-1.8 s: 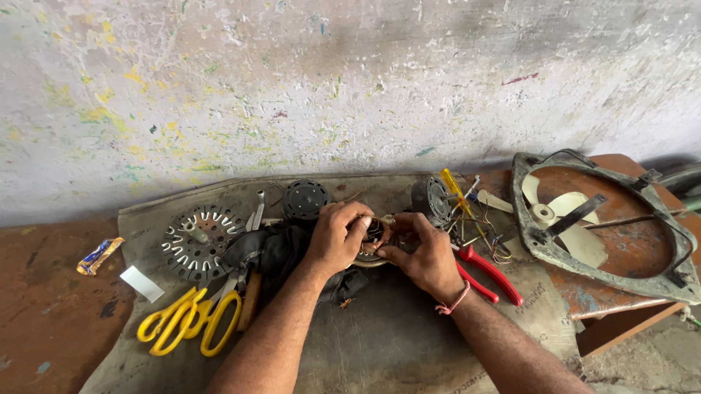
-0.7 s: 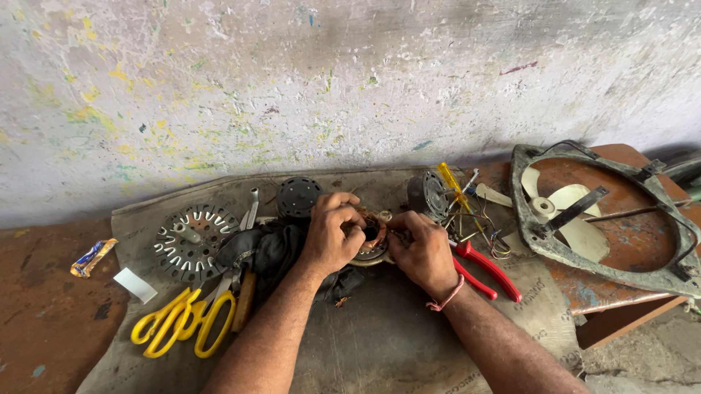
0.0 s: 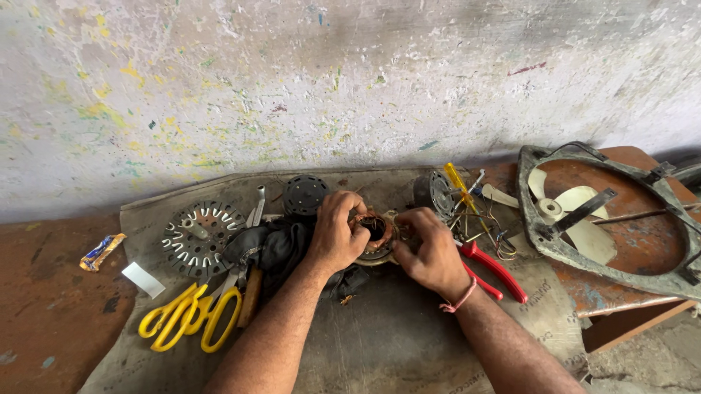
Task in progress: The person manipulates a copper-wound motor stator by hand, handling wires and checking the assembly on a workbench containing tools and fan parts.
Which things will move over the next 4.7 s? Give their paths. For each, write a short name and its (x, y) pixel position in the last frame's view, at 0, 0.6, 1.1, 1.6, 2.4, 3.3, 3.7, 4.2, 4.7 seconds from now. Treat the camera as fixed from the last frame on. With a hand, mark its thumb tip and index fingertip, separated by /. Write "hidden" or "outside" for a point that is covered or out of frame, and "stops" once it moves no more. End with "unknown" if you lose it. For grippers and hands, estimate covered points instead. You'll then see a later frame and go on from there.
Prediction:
thin strand of wire: (400, 230) (402, 237) (410, 230) (383, 207) (376, 213) (388, 217) (388, 219) (391, 219) (416, 241)
left hand: (357, 229)/(359, 212) (357, 227)/(358, 210) (358, 225)/(359, 208) (381, 231)/(385, 209) (359, 202)/(360, 202) (367, 214)/(361, 199) (364, 214)/(361, 201) (362, 215)/(362, 202) (361, 223)/(360, 193)
right hand: (400, 244)/(401, 221) (408, 249)/(415, 253) (428, 230)/(428, 223) (398, 211)/(384, 201) (419, 215)/(423, 201) (404, 217)/(397, 205) (395, 241)/(385, 226) (395, 242)/(399, 237) (451, 214)/(439, 230)

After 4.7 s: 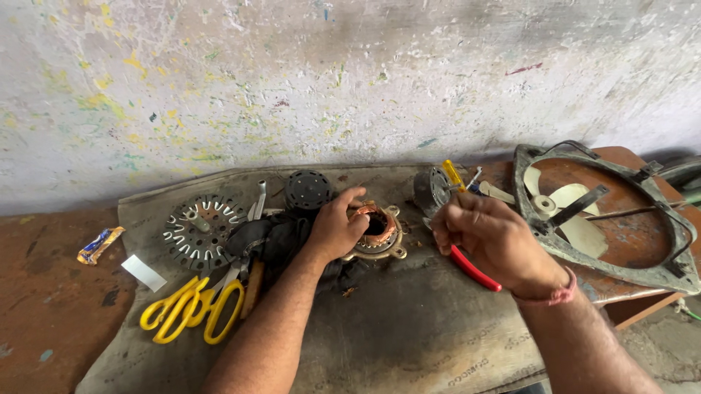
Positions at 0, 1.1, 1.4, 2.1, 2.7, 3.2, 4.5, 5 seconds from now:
thin strand of wire: (419, 235) (361, 201) (348, 193) (355, 201) (371, 210) (376, 213) (395, 219) (392, 221)
left hand: (362, 220)/(361, 192) (372, 228)/(344, 188) (368, 203)/(370, 210) (358, 213)/(356, 190) (358, 208)/(359, 205) (363, 211)/(366, 199) (364, 208)/(367, 188) (361, 208)/(365, 188)
right hand: (453, 210)/(441, 225) (331, 174)/(347, 185) (349, 168)/(349, 180) (377, 236)/(390, 205) (376, 239)/(384, 214) (376, 243)/(390, 225) (402, 226)/(399, 212) (402, 232)/(400, 224)

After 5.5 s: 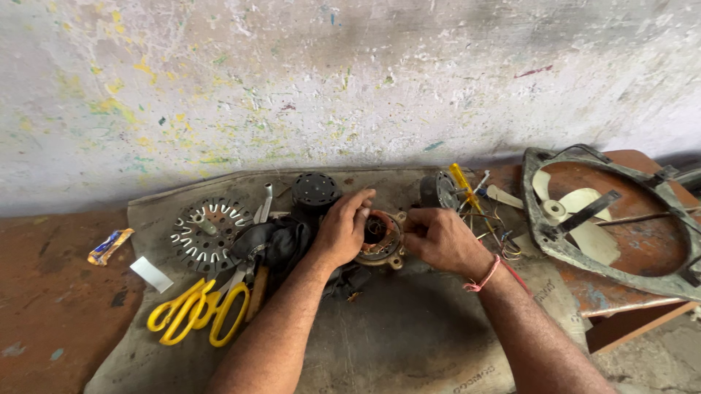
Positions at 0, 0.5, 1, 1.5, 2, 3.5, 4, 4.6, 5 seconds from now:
thin strand of wire: (403, 227) (412, 235) (421, 236) (406, 231) (360, 167) (378, 218) (396, 226) (410, 219) (400, 224)
left hand: (366, 210)/(373, 192) (366, 211)/(373, 196) (366, 209)/(373, 197) (366, 209)/(373, 196) (382, 212)/(390, 212) (370, 205)/(368, 192) stops
right hand: (411, 240)/(414, 236) (422, 240)/(421, 234) (448, 219)/(451, 235) (433, 224)/(418, 229) (382, 142)/(363, 120) (403, 228)/(388, 218) (404, 243)/(398, 231) (413, 215)/(416, 211) (406, 234)/(404, 224)

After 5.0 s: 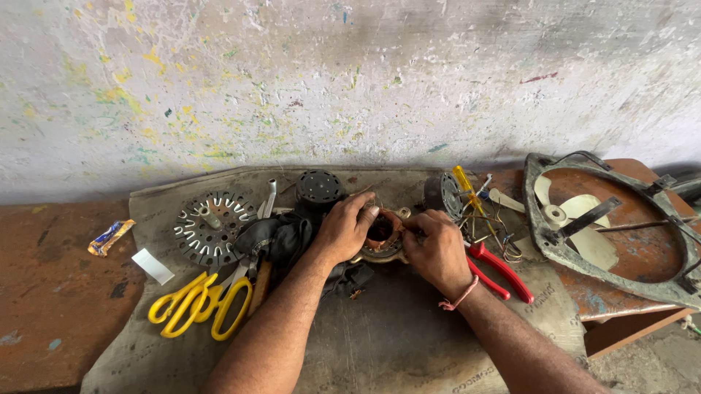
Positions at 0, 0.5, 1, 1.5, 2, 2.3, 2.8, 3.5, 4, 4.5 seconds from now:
thin strand of wire: (403, 223) (407, 228) (420, 236) (440, 230) (426, 201) (412, 179) (368, 189) (400, 218) (405, 224) (407, 219)
left hand: (374, 209)/(370, 195) (377, 219)/(371, 196) (374, 218)/(361, 177) (374, 218)/(364, 201) (371, 217)/(353, 204) (378, 206)/(354, 179) (352, 182)/(363, 187) (377, 224)/(366, 177) (372, 226)/(369, 181) (371, 227)/(368, 180)
right hand: (409, 233)/(407, 224) (412, 236)/(413, 230) (432, 247)/(428, 245) (489, 198)/(479, 210) (433, 168)/(426, 182) (418, 148)/(412, 156) (419, 184)/(417, 174) (393, 257)/(403, 221) (397, 254)/(414, 243) (408, 231)/(405, 220)

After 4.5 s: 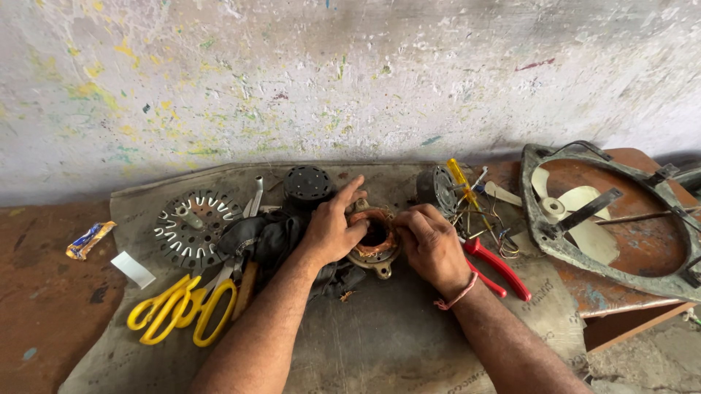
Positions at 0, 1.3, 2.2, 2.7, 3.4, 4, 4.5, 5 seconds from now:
thin strand of wire: (399, 217) (404, 212) (421, 230) (421, 245) (366, 193) (383, 198) (408, 215) (411, 216)
left hand: (363, 225)/(358, 177) (366, 221)/(362, 175) (360, 221)/(356, 177) (361, 217)/(357, 180) (382, 241)/(391, 210) (339, 192)/(341, 191) (374, 223)/(366, 184) (363, 224)/(369, 195)
right hand: (399, 229)/(396, 218) (403, 244)/(406, 239) (430, 231)/(440, 249) (458, 253)/(462, 271) (371, 148)/(339, 144) (423, 239)/(435, 202) (396, 248)/(401, 239) (393, 254)/(400, 249)

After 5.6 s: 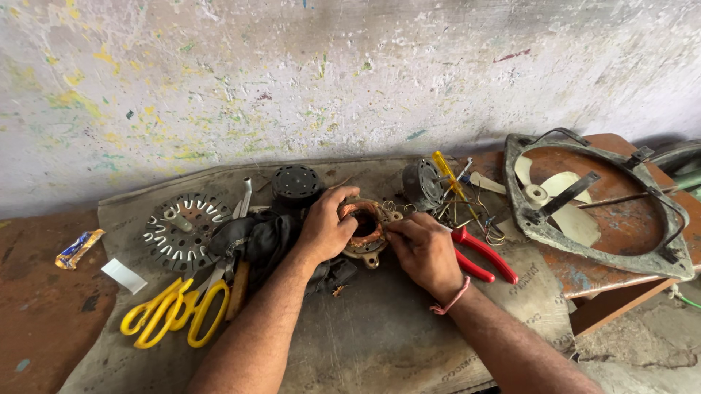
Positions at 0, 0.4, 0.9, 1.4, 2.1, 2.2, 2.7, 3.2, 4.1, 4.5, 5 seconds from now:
thin strand of wire: (396, 208) (395, 208) (397, 207) (394, 211) (396, 215) (395, 216) (394, 225) (392, 243) (423, 254) (414, 243) (402, 150)
left hand: (348, 220)/(355, 191) (349, 221)/(354, 191) (351, 220)/(354, 190) (350, 220)/(355, 190) (351, 221)/(355, 191) (351, 221)/(355, 191) (352, 220)/(355, 190) (348, 219)/(354, 191) (348, 218)/(354, 190) (349, 219)/(354, 190) (375, 220)/(369, 197)
right hand: (391, 235)/(391, 225) (391, 236)/(388, 227) (389, 237)/(392, 236) (388, 238)/(389, 234) (386, 240)/(389, 232) (388, 241)/(391, 235) (389, 251)/(395, 236) (401, 250)/(405, 252) (458, 278)/(469, 283) (474, 253)/(466, 273) (447, 55)/(430, 68)

